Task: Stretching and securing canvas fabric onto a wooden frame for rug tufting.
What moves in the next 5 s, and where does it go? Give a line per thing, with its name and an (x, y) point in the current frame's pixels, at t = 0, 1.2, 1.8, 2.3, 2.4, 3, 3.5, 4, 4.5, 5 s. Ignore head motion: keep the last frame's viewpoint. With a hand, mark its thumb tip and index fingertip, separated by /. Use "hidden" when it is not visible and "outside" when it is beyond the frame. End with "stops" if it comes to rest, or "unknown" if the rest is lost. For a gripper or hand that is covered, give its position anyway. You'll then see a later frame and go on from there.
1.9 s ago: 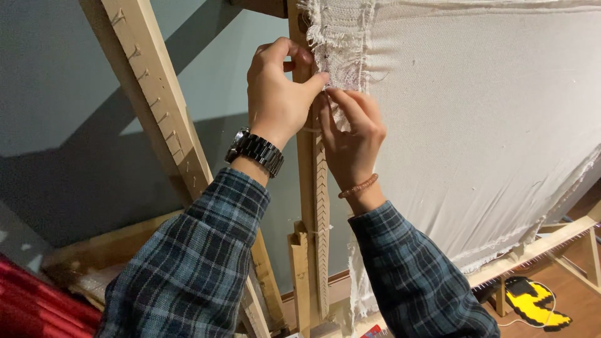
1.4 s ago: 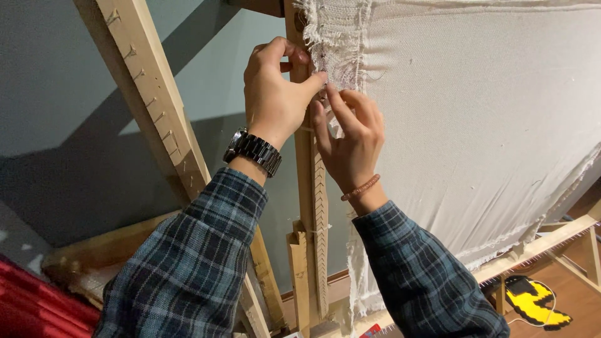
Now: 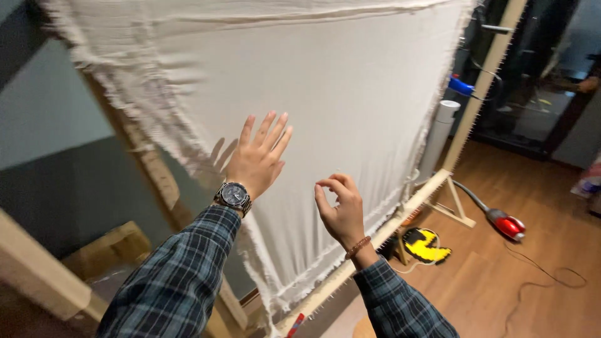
white tufting canvas with frayed edges: (305, 131) (349, 145) (349, 145) (349, 145) (349, 145) (349, 145) (349, 145) (325, 159) (308, 160) (310, 131)
left hand: (281, 163)/(291, 130) (364, 188)/(354, 175) (330, 213)/(327, 210) (330, 222)/(327, 218) (331, 226)/(328, 221) (278, 248)/(275, 250) (259, 251)/(244, 251) (275, 263)/(249, 266) (310, 236)/(281, 232) (403, 186)/(394, 184)
right hand: (317, 188)/(317, 185) (440, 233)/(439, 232) (418, 255)/(416, 255) (418, 262)/(415, 262) (415, 264)/(413, 264) (364, 275)/(361, 275) (339, 271)/(337, 271) (355, 271)/(355, 272) (401, 239)/(400, 240) (482, 182)/(480, 183)

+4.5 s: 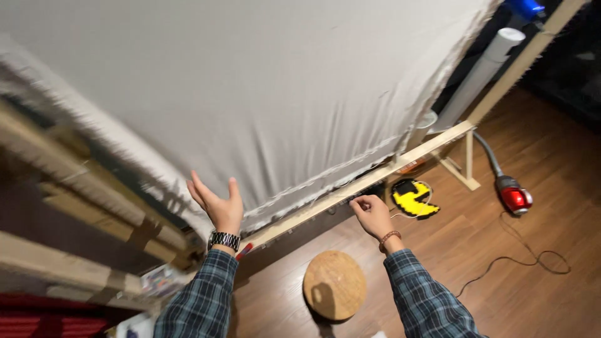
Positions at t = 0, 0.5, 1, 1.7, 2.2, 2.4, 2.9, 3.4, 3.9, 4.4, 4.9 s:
white tufting canvas with frayed edges: (272, 84) (291, 43) (291, 43) (291, 43) outside outside outside outside outside outside outside
left hand: (233, 183)/(195, 172) (373, 142)/(363, 137) (504, 12)/outside outside outside outside outside outside outside outside outside
right hand: (352, 204)/(351, 203) (481, 156)/(479, 156) (543, 71)/(538, 69) outside outside outside outside outside outside outside outside

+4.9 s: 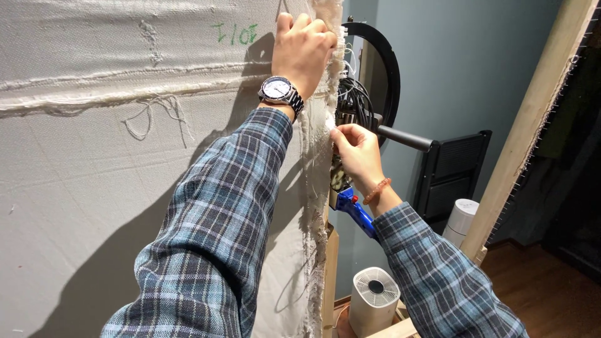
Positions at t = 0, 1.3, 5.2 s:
white tufting canvas with frayed edges: (113, 188) (108, 193) (141, 239)
left hand: (334, 43)/(327, 52) (333, 62)/(340, 44) unknown
right hand: (332, 130)/(330, 136) (322, 180)/(324, 181) outside

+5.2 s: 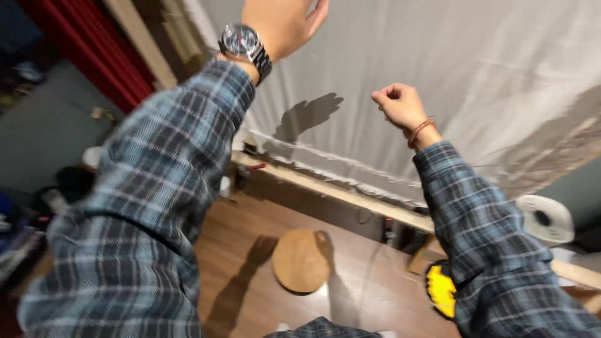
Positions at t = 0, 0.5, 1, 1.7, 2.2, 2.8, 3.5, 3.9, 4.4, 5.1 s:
white tufting canvas with frayed edges: (413, 70) (413, 70) (413, 70) (336, 23) (325, 15) (318, 1) outside outside outside outside
right hand: (374, 94)/(380, 100) (270, 72)/(282, 78) (215, 0)/(223, 1) outside outside outside outside outside outside outside

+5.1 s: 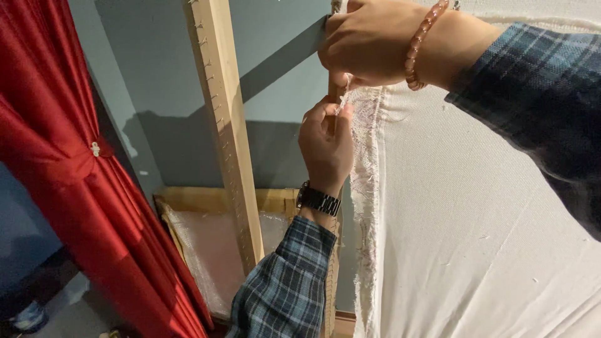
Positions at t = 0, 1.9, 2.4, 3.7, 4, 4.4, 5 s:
left hand: (346, 107)/(344, 122) (342, 103)/(338, 116) (346, 104)/(338, 120) (346, 85)/(343, 84) (344, 82)/(344, 81) (343, 79)/(345, 81) (338, 80)/(339, 80)
right hand: (353, 81)/(360, 75) (328, 68)/(317, 70) (353, 96)/(355, 90) (358, 74)/(360, 74) (352, 72)/(354, 68) (354, 72)/(352, 70) (359, 88)/(356, 84)

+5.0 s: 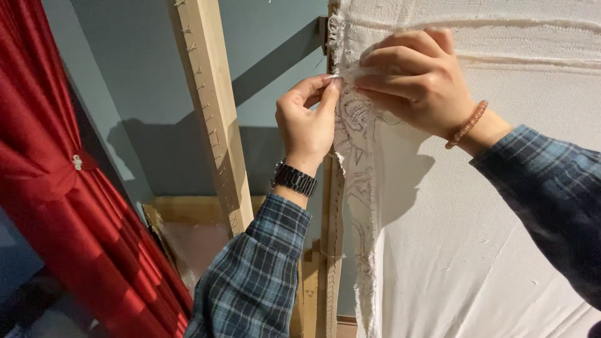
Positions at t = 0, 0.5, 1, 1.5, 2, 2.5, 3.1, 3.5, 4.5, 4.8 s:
white tufting canvas with frayed edges: (470, 185) (468, 185) (471, 189) (470, 191) (473, 197) (472, 199) (466, 196) (456, 192) (470, 199) (469, 200)
left hand: (336, 82)/(336, 82) (334, 86)/(334, 84) (337, 101)/(333, 99) (336, 109)/(336, 110) (343, 125)/(342, 128) (348, 128)/(355, 131) (337, 127)/(337, 139) (338, 127)/(336, 143) (344, 135)/(342, 152) (344, 136)/(344, 151)
right hand: (359, 90)/(355, 86) (353, 85)/(350, 83) (345, 95)/(351, 96) (343, 104)/(353, 105) (348, 111)/(352, 110) (351, 116)/(351, 114) (352, 117)/(351, 114) (351, 116)/(352, 116) stops

